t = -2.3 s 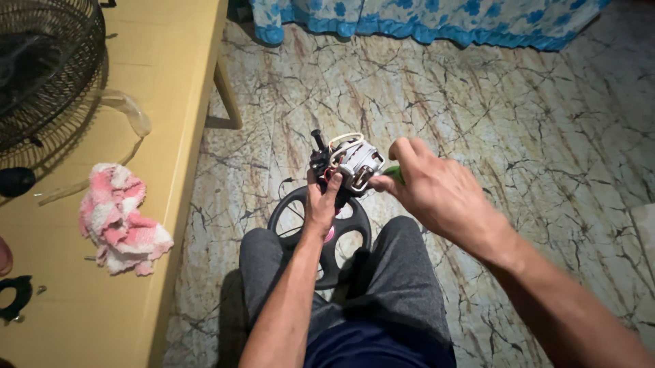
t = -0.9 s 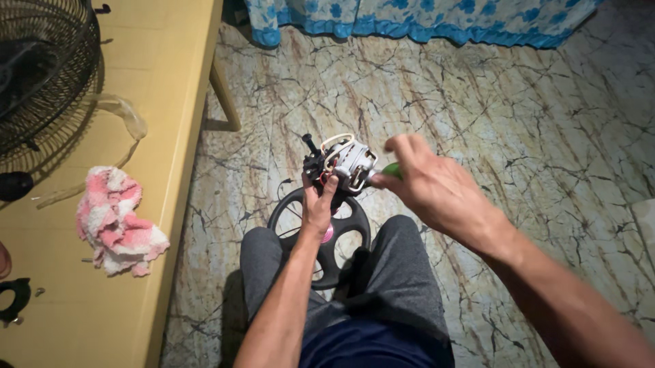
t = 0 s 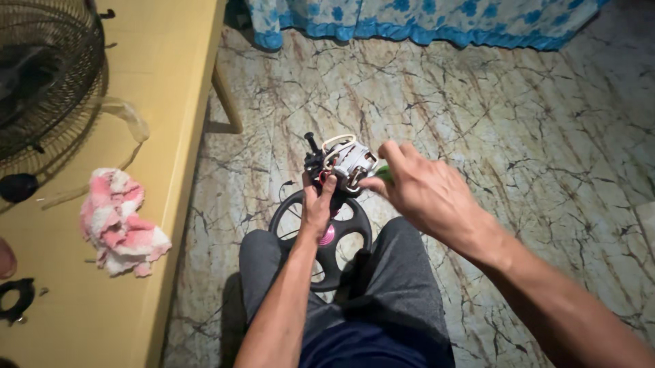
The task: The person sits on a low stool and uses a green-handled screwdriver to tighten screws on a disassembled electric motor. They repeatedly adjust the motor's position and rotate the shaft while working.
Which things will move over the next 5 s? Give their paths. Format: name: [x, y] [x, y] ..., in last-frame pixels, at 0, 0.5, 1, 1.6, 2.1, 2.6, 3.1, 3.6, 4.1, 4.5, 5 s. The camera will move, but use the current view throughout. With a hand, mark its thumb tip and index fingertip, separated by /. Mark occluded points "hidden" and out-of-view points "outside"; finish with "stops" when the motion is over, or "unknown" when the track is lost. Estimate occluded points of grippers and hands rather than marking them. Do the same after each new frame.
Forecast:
green-handled screwdriver: [384, 173] [386, 173] [383, 171] [384, 172] [385, 175] [407, 176] [426, 233] [382, 203] [373, 213] stops
black oscillation gearbox with knob: [314, 162] [314, 160] [313, 162] [313, 162] [311, 164] [310, 163] [316, 165] [315, 177] [310, 174] stops
left hand: [331, 177]/[324, 165] [331, 178]/[325, 170] [331, 178]/[325, 165] [331, 178]/[325, 167] [331, 180]/[324, 162] [330, 188]/[318, 168] [340, 191]/[318, 168] [341, 193]/[316, 174] [341, 192]/[313, 168] [337, 192]/[312, 166] [339, 196]/[307, 180]
right hand: [370, 187]/[390, 162] [371, 188]/[375, 165] [376, 189]/[380, 167] [372, 183]/[385, 162] [378, 191]/[381, 164] [393, 183]/[410, 164] [451, 199]/[446, 195] [372, 191]/[372, 185] [367, 193]/[365, 186] stops

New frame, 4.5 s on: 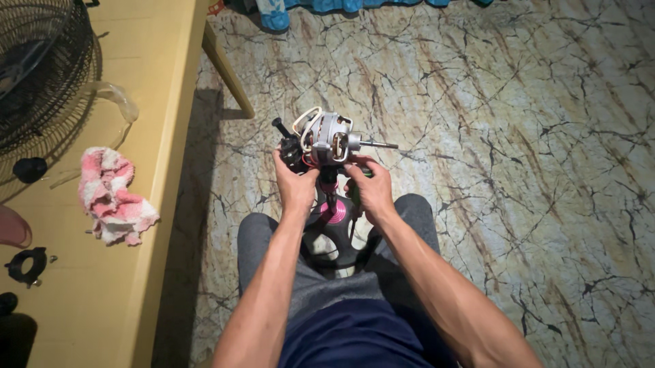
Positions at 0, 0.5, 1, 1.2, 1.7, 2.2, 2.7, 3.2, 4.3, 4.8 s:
left hand: [318, 168]/[291, 144] [322, 172]/[291, 158] [330, 173]/[327, 169] [331, 169]/[325, 169] [330, 171]/[323, 170] [329, 172]/[320, 173] [332, 168]/[330, 166] [330, 167]/[329, 165] [312, 167]/[302, 159] [305, 162]/[305, 153]

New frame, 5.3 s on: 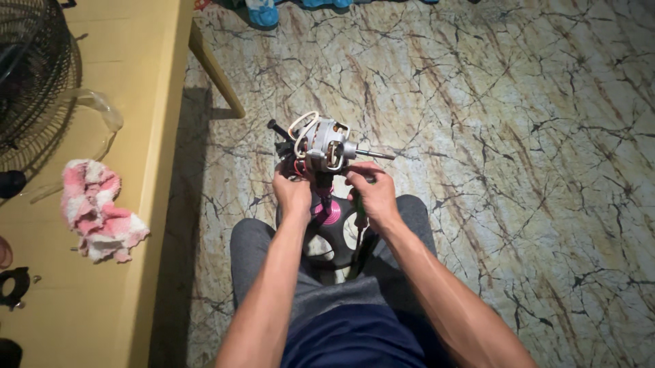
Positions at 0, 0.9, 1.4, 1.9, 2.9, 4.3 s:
green-handled screwdriver: [359, 204] [355, 187] [363, 204] [367, 194] [380, 148] [376, 138]
left hand: [309, 168]/[299, 159] [321, 185]/[318, 181] [346, 200]/[343, 196] [348, 201]/[351, 198] [327, 178]/[329, 170] [310, 174]/[295, 166]
right hand: [350, 175]/[350, 170] [346, 183]/[348, 168] [372, 167]/[371, 173] [366, 185]/[370, 172] [370, 152]/[392, 128] [363, 146]/[383, 115]

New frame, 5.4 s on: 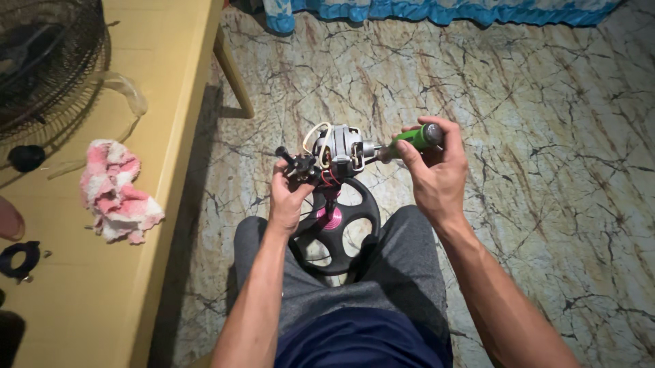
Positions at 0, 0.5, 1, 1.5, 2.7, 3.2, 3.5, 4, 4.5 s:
green-handled screwdriver: [409, 140] [409, 142] [409, 160] [362, 170] stops
black oscillation gearbox with knob: [301, 168] [304, 171] [307, 174] [311, 174] [307, 178] [309, 177] [313, 181] [314, 180] [302, 180]
left hand: [314, 182]/[299, 159] [315, 188]/[300, 156] [312, 193]/[305, 156] [311, 191]/[306, 155] [287, 174]/[305, 163] [290, 167]/[309, 161] [297, 157]/[304, 167] [295, 172]/[300, 173] [283, 164]/[297, 167]
right hand: [400, 143]/[420, 119] [404, 143]/[420, 117] [418, 146]/[423, 119] [330, 173]/[362, 140] [327, 172]/[365, 143] [335, 169]/[366, 142] [336, 171]/[366, 146] [336, 171]/[365, 146] [338, 173]/[360, 146]

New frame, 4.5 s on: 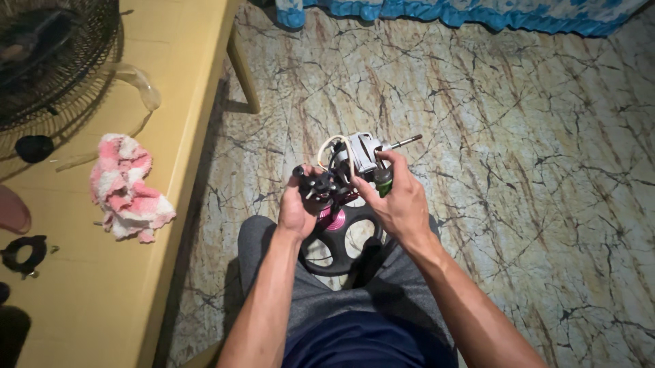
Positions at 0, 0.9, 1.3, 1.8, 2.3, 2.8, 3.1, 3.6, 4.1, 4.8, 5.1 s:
left hand: [299, 167]/[312, 172] [298, 153]/[320, 167] [303, 160]/[318, 165] [345, 196]/[305, 166] [320, 197]/[316, 160] [326, 196]/[311, 163] [329, 196]/[310, 167] [334, 196]/[307, 168] [331, 196]/[312, 167] stops

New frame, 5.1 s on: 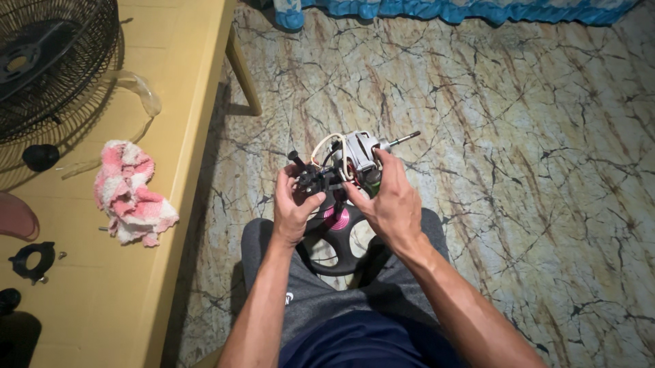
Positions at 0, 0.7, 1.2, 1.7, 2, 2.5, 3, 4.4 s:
green-handled screwdriver: [374, 187] [373, 189] [373, 189] [374, 188] [374, 190] [383, 192] [400, 196] [386, 194]
right hand: [349, 185]/[379, 150] [349, 185]/[379, 151] [347, 187]/[377, 153] [348, 185]/[385, 146] [349, 186]/[378, 150] [354, 195]/[394, 151] [376, 191]/[403, 161] [365, 190]/[380, 161]

